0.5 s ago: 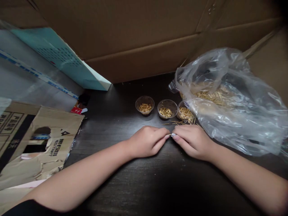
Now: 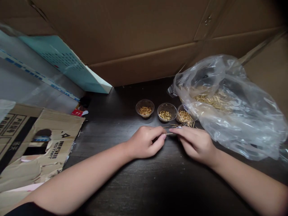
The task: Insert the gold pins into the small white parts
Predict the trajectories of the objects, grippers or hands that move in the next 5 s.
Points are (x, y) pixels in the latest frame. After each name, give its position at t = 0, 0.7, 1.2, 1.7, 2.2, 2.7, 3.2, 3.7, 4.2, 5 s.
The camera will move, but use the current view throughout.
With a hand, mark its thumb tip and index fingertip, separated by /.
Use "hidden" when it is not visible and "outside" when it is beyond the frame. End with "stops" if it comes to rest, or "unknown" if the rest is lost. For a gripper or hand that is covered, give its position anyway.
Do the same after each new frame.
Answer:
thin gold pin: (170, 134) (171, 134) (170, 133) outside hidden hidden hidden hidden hidden hidden
small white paper-like piece: (179, 127) (183, 124) (178, 125) hidden hidden hidden hidden (190, 104) (187, 133) (184, 127)
left hand: (165, 137)/(166, 139) (165, 137)/(168, 137) (165, 136)/(168, 136) (166, 136)/(167, 136) (166, 137)/(162, 140) (163, 134)/(166, 135) (176, 188)/(137, 179) outside/(131, 211) (168, 160)/(164, 161) (172, 134)/(168, 137)
right hand: (181, 136)/(170, 132) (177, 134)/(175, 135) (175, 134)/(173, 136) (238, 130)/(225, 122) (184, 112)/(183, 117) (184, 115)/(182, 118) (185, 114)/(185, 119) (183, 117)/(178, 118) (178, 143)/(173, 141) (175, 137)/(172, 134)

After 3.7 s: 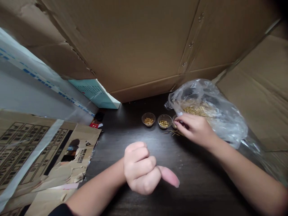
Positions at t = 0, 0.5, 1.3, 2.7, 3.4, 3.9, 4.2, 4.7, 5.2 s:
small white paper-like piece: (180, 115) (180, 134) (178, 130) (169, 137) (169, 139) (170, 139) hidden hidden hidden
left hand: (174, 178)/(150, 174) (168, 149)/(166, 152) (170, 136)/(168, 139) (168, 136)/(165, 141) (168, 138)/(167, 143) (168, 138)/(167, 142) (169, 139)/(167, 142) (165, 138)/(172, 138) (164, 120)/(164, 122)
right hand: (176, 123)/(174, 124) (174, 141)/(171, 141) (173, 138)/(170, 136) (171, 139)/(167, 139) (170, 140)/(170, 144) (171, 140)/(175, 147) stops

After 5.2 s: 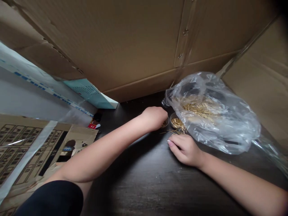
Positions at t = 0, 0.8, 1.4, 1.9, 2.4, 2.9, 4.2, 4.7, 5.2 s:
thin gold pin: (168, 141) (167, 141) (169, 139) (173, 134) (170, 135) (169, 136) (174, 137) (172, 136) (171, 138)
left hand: (161, 120)/(161, 121) (162, 120)/(162, 122) (163, 119)/(161, 121) (165, 121)/(163, 123) (167, 141)/(166, 141) (166, 141)/(164, 141) (173, 141)/(173, 143) (170, 141)/(172, 140) (168, 144)/(167, 146)
right hand: (169, 142)/(172, 149) (170, 143)/(172, 149) (170, 141)/(172, 148) (174, 136)/(172, 139) (171, 137)/(172, 142) (169, 137)/(170, 141) (175, 137)/(174, 141) (173, 138)/(173, 142) (171, 140)/(171, 144)

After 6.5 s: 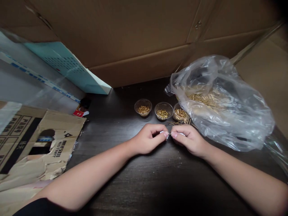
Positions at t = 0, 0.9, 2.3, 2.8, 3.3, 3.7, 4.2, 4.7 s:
small white paper-like piece: (179, 134) (178, 137) (172, 137) (170, 136) (169, 136) stops
left hand: (169, 134)/(166, 141) (168, 138)/(161, 143) (169, 138)/(162, 143) (168, 137)/(160, 142) (167, 137)/(160, 142) (167, 137)/(159, 142) (166, 140)/(158, 144) (165, 140)/(158, 144)
right hand: (170, 133)/(180, 143) (170, 137)/(180, 143) (169, 137)/(180, 144) (169, 137)/(177, 144) stops

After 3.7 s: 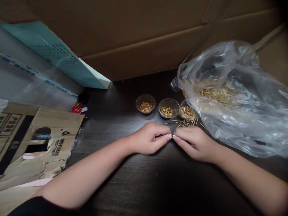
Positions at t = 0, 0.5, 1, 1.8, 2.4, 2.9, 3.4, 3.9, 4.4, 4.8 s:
small white paper-like piece: (175, 137) (173, 139) (173, 138) (176, 132) hidden hidden (179, 129) (177, 126) (177, 131) (176, 128)
small white paper-like piece: (170, 136) hidden hidden (169, 131) (166, 127) (165, 125) (169, 129) (170, 131) (174, 137) (173, 135)
left hand: (172, 139)/(163, 144) (170, 141)/(161, 146) (169, 141)/(162, 145) (170, 134)/(170, 136) (168, 130)/(168, 133) (167, 128)/(166, 132) (170, 132)/(171, 133) (172, 134)/(171, 138) (174, 140)/(175, 141) (173, 138)/(176, 140)
right hand: (174, 139)/(183, 147) (176, 140)/(181, 148) (175, 139)/(182, 146) (176, 134)/(173, 136) (173, 135)/(169, 135) (173, 136)/(167, 133) (177, 132)/(173, 128) (177, 130)/(172, 122) (179, 129)/(174, 130) (179, 128)/(174, 124)

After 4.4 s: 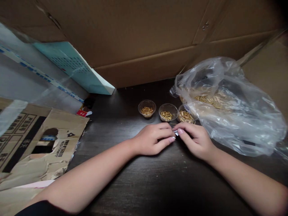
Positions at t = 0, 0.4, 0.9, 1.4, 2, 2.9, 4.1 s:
small white paper-like piece: (173, 138) (172, 135) (172, 135) (171, 132) (171, 131) (167, 128) (165, 126)
left hand: (174, 140)/(175, 142) (173, 138)/(175, 141) (173, 138)/(176, 140) (171, 136)/(175, 137) (171, 134)/(174, 136) (172, 131)/(174, 134) (169, 127)/(174, 128)

